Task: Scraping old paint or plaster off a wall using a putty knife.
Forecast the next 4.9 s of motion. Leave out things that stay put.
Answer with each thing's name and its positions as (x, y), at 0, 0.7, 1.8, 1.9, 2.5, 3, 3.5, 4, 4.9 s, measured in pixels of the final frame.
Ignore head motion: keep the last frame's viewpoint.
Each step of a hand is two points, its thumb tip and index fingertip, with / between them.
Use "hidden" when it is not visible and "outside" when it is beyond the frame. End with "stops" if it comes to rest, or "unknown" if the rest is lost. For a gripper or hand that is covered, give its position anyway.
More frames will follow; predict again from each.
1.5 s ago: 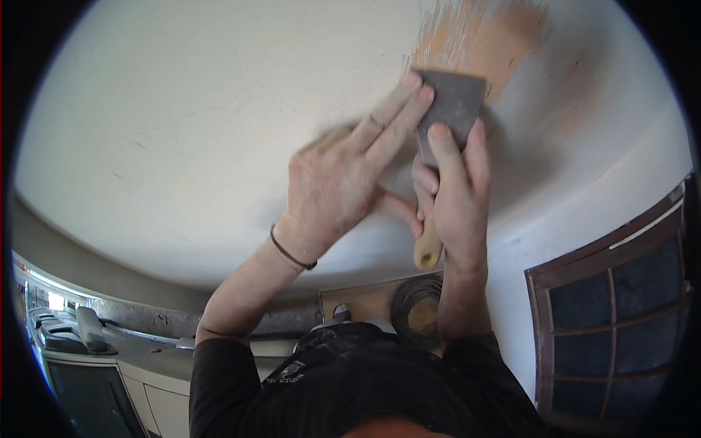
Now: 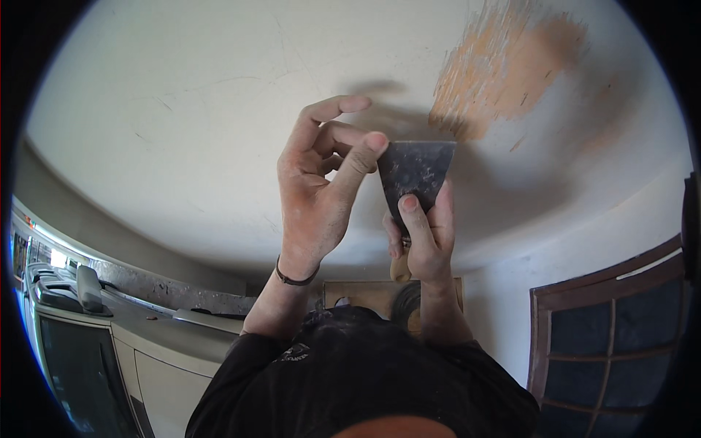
putty knife with wooden handle: (414, 186) (412, 197) (431, 201) (435, 200) (448, 168) (448, 164) (446, 170) (447, 166) (456, 143)
left hand: (383, 144)/(365, 108) (399, 176)/(395, 171) (422, 172)/(414, 150) (425, 173)/(410, 144) (421, 186)/(431, 143) (429, 199)/(423, 145) (460, 237)/(415, 155) (459, 228)/(414, 150) (468, 208)/(417, 132)
right hand: (412, 192)/(411, 169) (397, 207)/(403, 183) (425, 218)/(414, 199) (429, 217)/(418, 194) (440, 175)/(448, 156) (436, 174)/(435, 151) (434, 172)/(435, 160) (440, 165)/(442, 157) (437, 153)/(445, 137)

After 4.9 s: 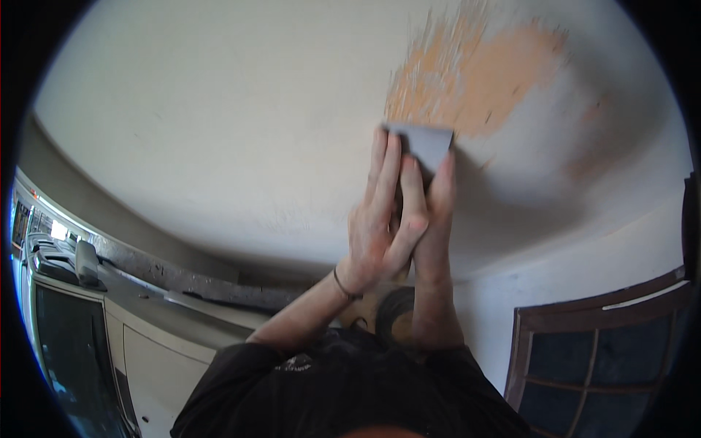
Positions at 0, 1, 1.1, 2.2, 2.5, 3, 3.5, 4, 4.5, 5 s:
putty knife with wooden handle: (424, 159) (414, 178) (414, 178) (419, 168) (418, 164) (435, 145) (435, 138) (432, 136) (440, 138) (444, 114)
left hand: (426, 224)/(384, 146) (413, 230)/(384, 162) (413, 231)/(384, 164) (410, 227)/(393, 168) (416, 225)/(393, 155) (416, 207)/(405, 146) (421, 205)/(401, 137) (416, 203)/(394, 135) (431, 206)/(402, 131) (423, 182)/(402, 121)
right hand: (404, 168)/(418, 152) (403, 179)/(411, 172) (403, 180)/(411, 173) (402, 179)/(407, 166) (412, 175)/(416, 163) (411, 182)/(424, 164) (414, 165)/(427, 148) (420, 164)/(429, 147) (426, 175)/(429, 152) (409, 177)/(445, 142)

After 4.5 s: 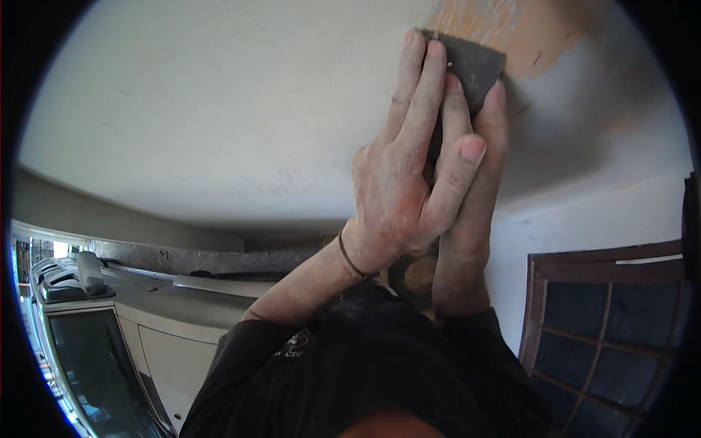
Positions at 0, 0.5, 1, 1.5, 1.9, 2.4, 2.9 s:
putty knife with wooden handle: (470, 77) (483, 49) (484, 41) (501, 37) (536, 38) (450, 190) (405, 228)
left hand: (467, 155)/(427, 68) (464, 127)/(426, 55) (467, 122)/(429, 42) (487, 122)/(435, 22) (549, 131)/(491, 4) (523, 352)/(542, 331) (524, 424)/(546, 421)
right hand: (457, 118)/(451, 93) (447, 121)/(481, 81) (461, 91)/(451, 93) (477, 85)/(461, 75) (498, 106)/(492, 94) (440, 197)/(445, 187) (408, 237)/(407, 222)

